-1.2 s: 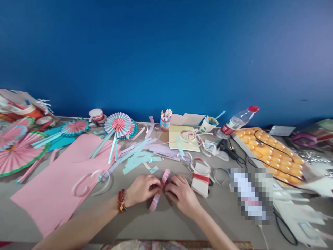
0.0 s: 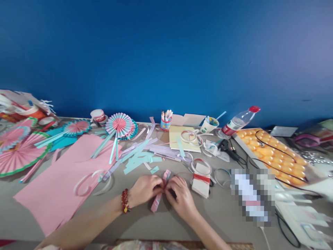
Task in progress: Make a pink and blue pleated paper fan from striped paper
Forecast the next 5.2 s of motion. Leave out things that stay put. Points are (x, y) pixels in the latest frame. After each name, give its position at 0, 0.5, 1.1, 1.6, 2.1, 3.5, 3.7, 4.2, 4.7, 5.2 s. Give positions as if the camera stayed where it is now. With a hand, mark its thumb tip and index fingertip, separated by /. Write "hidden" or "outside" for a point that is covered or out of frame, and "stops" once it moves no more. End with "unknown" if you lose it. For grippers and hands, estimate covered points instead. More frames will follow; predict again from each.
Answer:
pink pleated paper strip: (160, 191) (161, 190) (163, 191) (163, 192) (164, 192) (163, 192) (163, 192) (165, 192) stops
right hand: (168, 189)/(167, 192) (170, 191)/(168, 194) (174, 186)/(171, 188) (172, 190)/(167, 187) (172, 191)/(168, 192) (170, 189)/(169, 192) (171, 189)/(169, 192) (172, 187)/(169, 189) (176, 188)/(172, 190) (174, 191)/(171, 193)

